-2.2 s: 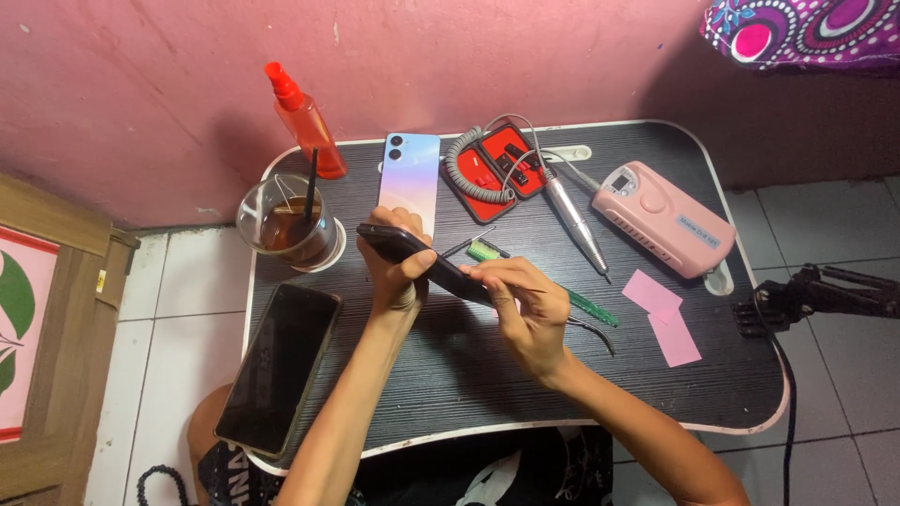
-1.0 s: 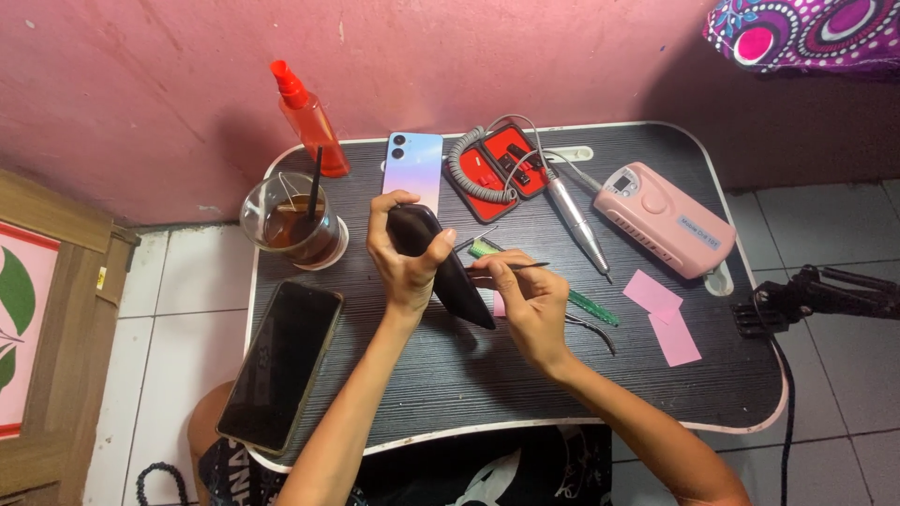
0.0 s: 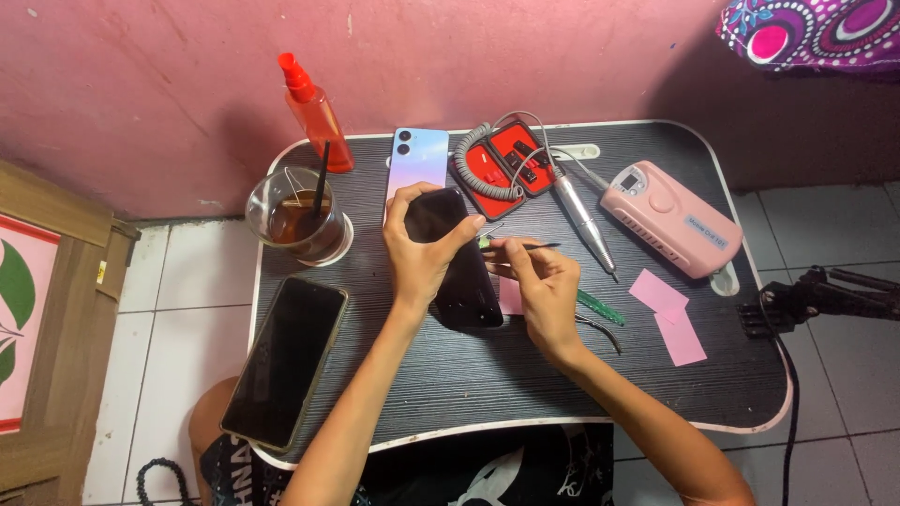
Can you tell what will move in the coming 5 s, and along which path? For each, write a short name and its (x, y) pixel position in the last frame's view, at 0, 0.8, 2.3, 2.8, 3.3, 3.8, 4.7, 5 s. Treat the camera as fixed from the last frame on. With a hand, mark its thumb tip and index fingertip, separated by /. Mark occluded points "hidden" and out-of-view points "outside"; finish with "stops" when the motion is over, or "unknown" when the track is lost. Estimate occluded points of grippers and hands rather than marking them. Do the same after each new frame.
purple smartphone: (456, 260) (452, 259) (438, 249) (431, 247) (421, 244) (421, 244) (426, 247) (427, 249)
left hand: (484, 219)/(435, 187) (468, 212)/(427, 186) (438, 195)/(393, 187) (423, 197)/(377, 189) (409, 192)/(364, 189) (407, 188)/(364, 189) (409, 188)/(374, 194) (403, 188)/(375, 196)

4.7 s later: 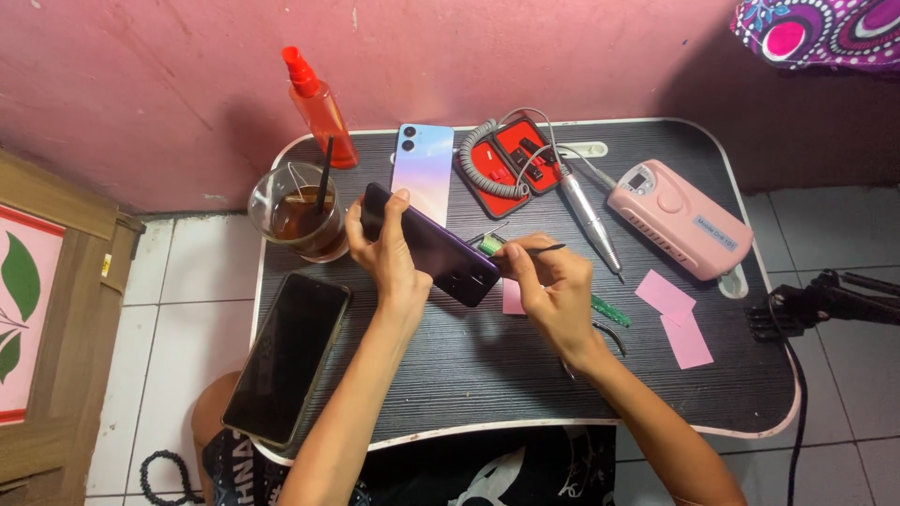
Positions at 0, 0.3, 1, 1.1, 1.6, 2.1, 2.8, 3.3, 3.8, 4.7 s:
purple smartphone: (432, 246) (432, 248) (433, 249) (433, 248) (427, 246) (417, 245) (415, 244) (411, 243) (419, 242) (492, 192)
thin black pry tool: (529, 252) (535, 247) (539, 261) (539, 265) (533, 264) (518, 277) (518, 283) (511, 270) (513, 252) (580, 214)
left hand: (416, 186)/(379, 191) (409, 186)/(381, 193) (403, 187)/(381, 198) (400, 185)/(379, 197) (392, 183)/(377, 195) (379, 186)/(375, 197) (375, 187)/(383, 206) (370, 190)/(380, 209) (373, 182)/(377, 200) (411, 186)/(428, 192)
right hand: (508, 245)/(497, 257) (516, 240)/(498, 254) (523, 248)/(503, 259) (523, 253)/(506, 261) (514, 255)/(497, 266) (495, 269)/(481, 278) (493, 273)/(480, 282) (494, 267)/(478, 280) (514, 239)/(485, 257) (553, 197)/(552, 216)

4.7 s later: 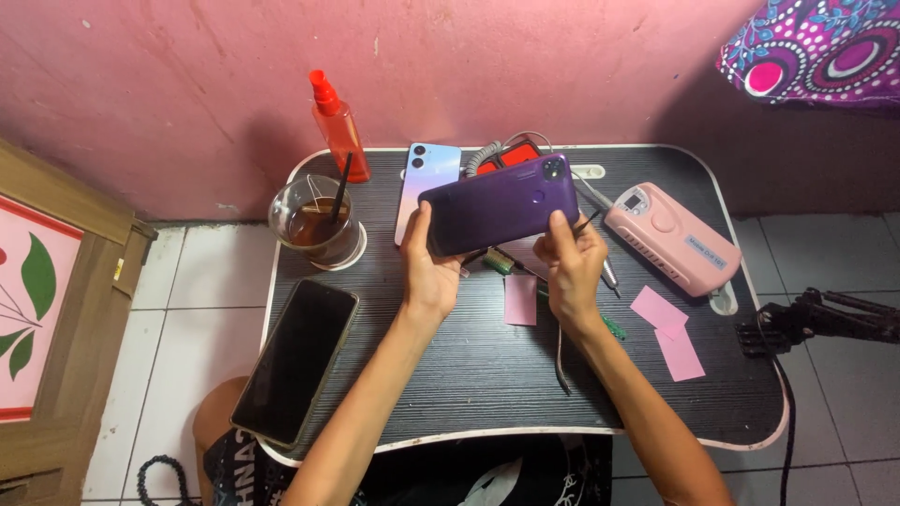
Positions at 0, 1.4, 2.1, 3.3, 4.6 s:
purple smartphone: (498, 205) (478, 241) (485, 250) stops
thin black pry tool: (579, 228) (537, 228) (544, 200) (526, 173) (507, 168)
left hand: (422, 198)/(438, 204) (449, 214)/(497, 220) (453, 226)/(504, 243) (456, 219)/(503, 235) (461, 222)/(501, 239)
right hand: (555, 212)/(553, 229) (480, 257)/(509, 211) (494, 247)/(517, 186) (498, 237)/(517, 186) (483, 239)/(492, 177)

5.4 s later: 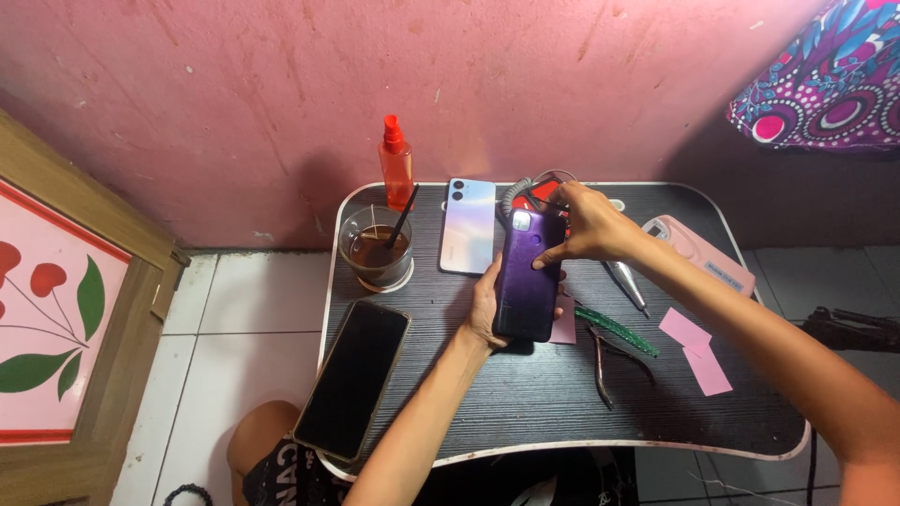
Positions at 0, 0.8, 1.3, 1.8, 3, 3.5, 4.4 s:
thin black pry tool: (554, 205) (554, 199) (552, 198) (554, 199) (562, 198) (565, 204) (572, 201)
right hand: (542, 266)/(548, 207) (538, 243)/(541, 213) (535, 244)/(541, 214) (534, 243)/(541, 216) (535, 237)/(553, 220) (538, 239)/(560, 218) (543, 225)/(562, 215)

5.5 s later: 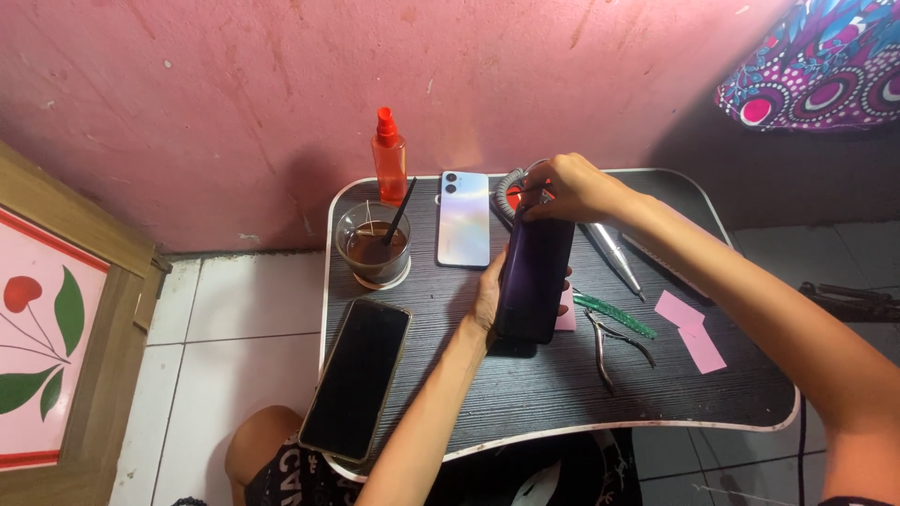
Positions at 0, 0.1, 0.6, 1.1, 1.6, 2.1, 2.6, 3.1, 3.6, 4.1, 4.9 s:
purple smartphone: (536, 268) (536, 270) (529, 269) (522, 262) (523, 265) (522, 259) (522, 259) (526, 259) (528, 260) (519, 255) (501, 251)
thin black pry tool: (533, 188) (534, 189) (533, 187) hidden hidden hidden hidden hidden hidden (561, 281) hidden
left hand: (510, 241)/(554, 256) (510, 242)/(556, 256) (505, 237)/(549, 249) (494, 238)/(539, 242) (496, 240)/(541, 241) (492, 238)/(544, 245) (491, 245)/(544, 243) (497, 256)/(547, 238) (512, 270)/(544, 234) (490, 265)/(540, 238) (467, 240)/(520, 231)
right hand: (524, 219)/(525, 201) (525, 220)/(525, 203) (517, 207)/(522, 196) (519, 324)/(519, 299) (522, 323)/(525, 304) (529, 315)/(529, 302) (528, 314)/(526, 300) (547, 311)/(533, 301) (554, 313)/(530, 305) (535, 312)/(526, 304) (528, 302)/(528, 313)

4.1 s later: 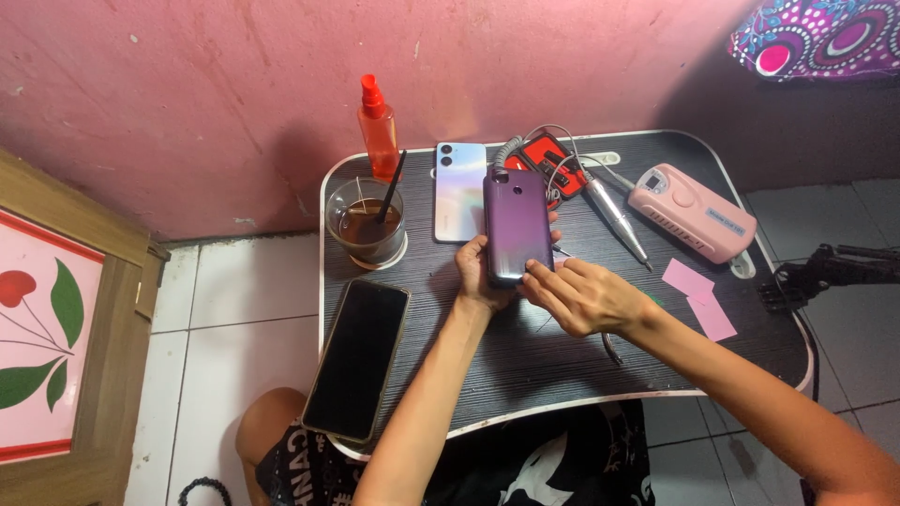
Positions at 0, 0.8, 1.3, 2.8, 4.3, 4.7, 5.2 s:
purple smartphone: (517, 228) (499, 224) (496, 223) (493, 221) (504, 223) (517, 223) (522, 224)
left hand: (487, 240)/(540, 209) (463, 215)/(519, 203) (460, 214)/(514, 200) (457, 217)/(509, 201) (469, 214)/(520, 200) (479, 213)/(536, 200) (484, 215)/(541, 202)
right hand: (534, 287)/(525, 279) (527, 277)/(527, 287) (524, 276)/(518, 280) (524, 286)/(515, 278) (522, 281)/(554, 237) (529, 279)/(559, 234) (534, 287)/(579, 235)

